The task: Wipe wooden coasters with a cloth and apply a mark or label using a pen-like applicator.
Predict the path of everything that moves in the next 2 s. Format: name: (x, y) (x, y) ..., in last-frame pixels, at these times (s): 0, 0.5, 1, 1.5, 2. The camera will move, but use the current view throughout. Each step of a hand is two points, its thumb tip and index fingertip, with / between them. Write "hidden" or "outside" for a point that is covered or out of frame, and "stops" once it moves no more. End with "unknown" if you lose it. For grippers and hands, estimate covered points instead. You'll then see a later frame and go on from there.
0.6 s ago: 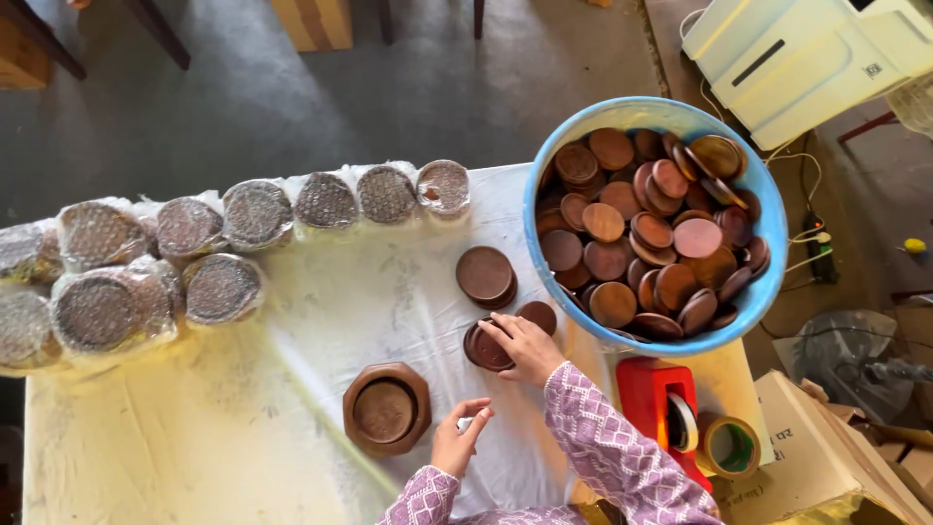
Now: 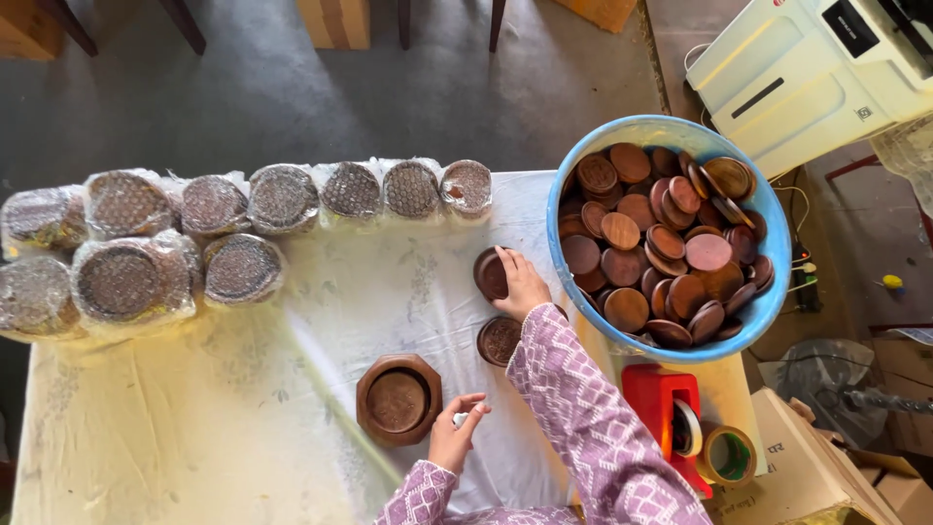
right hand: (493, 305)/(498, 248) (495, 314)/(485, 262) (591, 269)/(588, 244) (645, 253)/(633, 216) (595, 276)/(606, 234)

